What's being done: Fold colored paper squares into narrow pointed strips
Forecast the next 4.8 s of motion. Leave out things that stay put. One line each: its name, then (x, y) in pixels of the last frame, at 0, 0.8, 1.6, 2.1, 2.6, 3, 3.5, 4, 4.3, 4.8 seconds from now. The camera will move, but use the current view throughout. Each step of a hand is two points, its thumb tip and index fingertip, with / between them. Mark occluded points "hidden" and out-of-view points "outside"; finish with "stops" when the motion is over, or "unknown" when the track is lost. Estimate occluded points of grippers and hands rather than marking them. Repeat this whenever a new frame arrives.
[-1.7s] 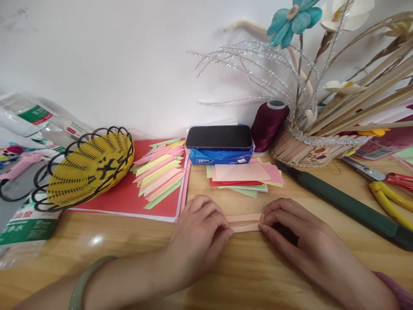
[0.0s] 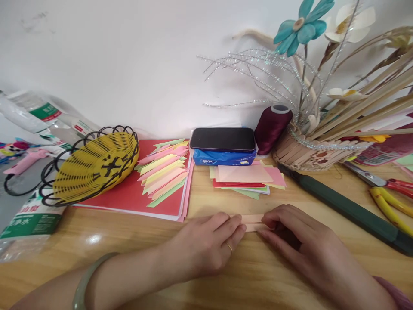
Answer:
left hand: (236, 239)/(244, 226) (228, 240)/(241, 227) (228, 239)/(239, 226) (228, 240)/(241, 226) (225, 240)/(238, 227) (227, 242)/(232, 229) (216, 243)/(233, 230) (214, 243)/(229, 227) (229, 239)/(231, 234) (239, 233)/(235, 238)
right hand: (264, 228)/(266, 230) (263, 221)/(262, 224) (264, 220)/(264, 226) (276, 241)/(256, 225) (307, 270)/(268, 231) outside/(230, 230) (269, 295)/(258, 235) (267, 300)/(256, 239) (266, 283)/(253, 232) (276, 243)/(260, 235)

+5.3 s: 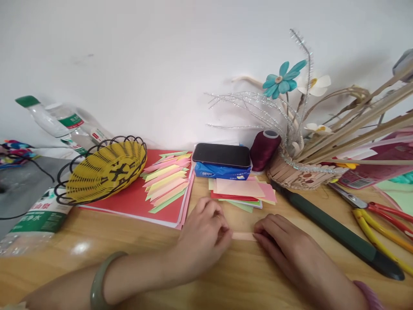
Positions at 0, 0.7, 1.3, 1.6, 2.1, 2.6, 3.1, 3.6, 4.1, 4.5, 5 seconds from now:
peach folded paper strip: (243, 236) (243, 237) (239, 235) (247, 247) (265, 225) (247, 250) (249, 251) (173, 178) (169, 181) (167, 184) (167, 184)
peach paper sheet: (238, 187) (238, 187) (238, 187) (238, 187) (238, 187) (238, 187) (238, 187) (238, 187) (239, 187) (237, 192) (241, 251)
left hand: (228, 228)/(227, 234) (222, 225)/(226, 228) (235, 244)/(236, 233) (248, 256)/(251, 254) (218, 224)/(215, 244) (246, 261)/(237, 278) (229, 257)/(224, 268) (157, 196)/(167, 193) (154, 202)/(172, 193) (212, 216)/(219, 209) (220, 259)/(219, 259)
right hand: (260, 233)/(257, 241) (263, 229)/(262, 239) (259, 245)/(255, 251) (259, 261)/(251, 263) (282, 234)/(285, 248) (257, 261)/(253, 272) (265, 263)/(264, 276) (274, 239)/(265, 238) (261, 200)/(251, 187) (257, 204)/(249, 200) (276, 277)/(257, 266)

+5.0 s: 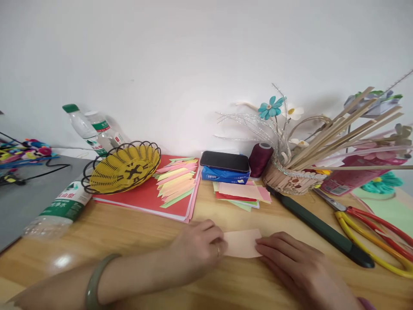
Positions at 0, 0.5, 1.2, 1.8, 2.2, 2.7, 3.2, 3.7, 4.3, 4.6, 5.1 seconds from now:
left hand: (224, 247)/(222, 249) (222, 245)/(226, 233) (218, 237)/(219, 244) (220, 245)/(223, 253) (219, 245)/(224, 253) (219, 242)/(220, 254) (213, 249)/(221, 253) (217, 266)/(224, 255) (215, 272)/(224, 257) (213, 275)/(223, 258) (243, 277)/(253, 260)
right hand: (270, 258)/(255, 253) (261, 246)/(261, 255) (260, 245)/(258, 242) (258, 244)/(263, 249) (255, 239)/(263, 247) (258, 242)/(265, 248) (258, 242)/(263, 247) (259, 239)/(262, 242) (237, 295)/(220, 256) (264, 300)/(246, 249) (266, 298)/(253, 248)

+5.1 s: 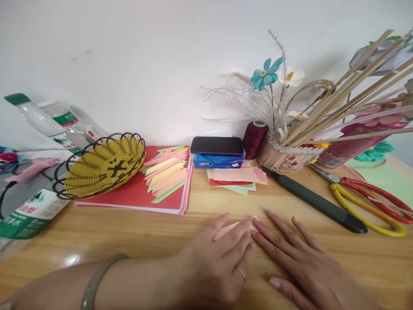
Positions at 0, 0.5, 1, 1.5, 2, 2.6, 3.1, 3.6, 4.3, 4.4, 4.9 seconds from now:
peach paper sheet: (234, 228) (235, 232) (234, 233) (238, 231) (239, 226) (222, 211) (249, 214) (243, 210) (233, 203) (230, 204) (234, 215)
left hand: (244, 264)/(253, 244) (223, 264)/(223, 240) (215, 264)/(218, 244) (229, 245)/(230, 238) (233, 224)/(236, 227) (216, 208)/(213, 217) (247, 219)/(235, 194) (231, 223)/(227, 223) (251, 219)/(247, 212) (247, 218)/(242, 208) (239, 216)/(243, 213)
right hand: (267, 276)/(252, 232) (269, 274)/(254, 231) (269, 278)/(258, 231) (265, 257)/(254, 233) (255, 224)/(248, 231) (280, 222)/(280, 235) (246, 222)/(249, 233) (258, 213)/(252, 192) (262, 237)/(244, 217) (262, 242)/(239, 220) (265, 241)/(241, 225)

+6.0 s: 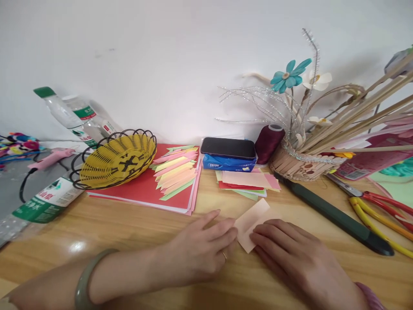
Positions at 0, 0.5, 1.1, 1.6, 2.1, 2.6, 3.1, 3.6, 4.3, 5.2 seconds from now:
peach paper sheet: (254, 225) (253, 223) (253, 222) (253, 221) (252, 220) (253, 221) (254, 223) (253, 256) (256, 265) (254, 264)
left hand: (230, 250)/(234, 245) (229, 254)/(237, 243) (232, 258)/(245, 241) (233, 254)/(244, 239) (233, 254)/(245, 239) (234, 257)/(245, 240) (230, 251)/(239, 238) (226, 235)/(231, 234) (227, 241)/(237, 230) (228, 244)/(241, 236)
right hand: (261, 247)/(251, 246) (254, 246)/(254, 254) (253, 234)/(257, 247) (253, 235)/(258, 249) (252, 232)/(256, 246) (254, 233)/(256, 247) (263, 239)/(261, 245) (260, 249)/(256, 254) (253, 234)/(248, 236) (263, 247)/(248, 241)

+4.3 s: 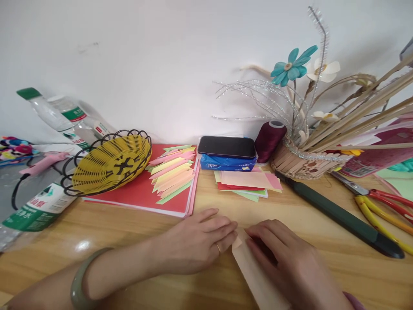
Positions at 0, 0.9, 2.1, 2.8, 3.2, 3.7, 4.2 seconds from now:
peach paper sheet: (257, 271) (255, 271) (255, 273) (258, 276) (257, 278) (254, 278) (255, 282)
left hand: (226, 247)/(237, 234) (227, 250)/(241, 241) (235, 253)/(245, 241) (235, 249)/(241, 240) (236, 249)/(239, 242) (232, 254)/(244, 242) (232, 254)/(242, 243)
right hand: (253, 239)/(248, 240) (264, 253)/(248, 246) (267, 255)/(240, 237) (262, 246)/(240, 238) (263, 249)/(238, 232) (262, 257)/(242, 240) (289, 277)/(262, 260)

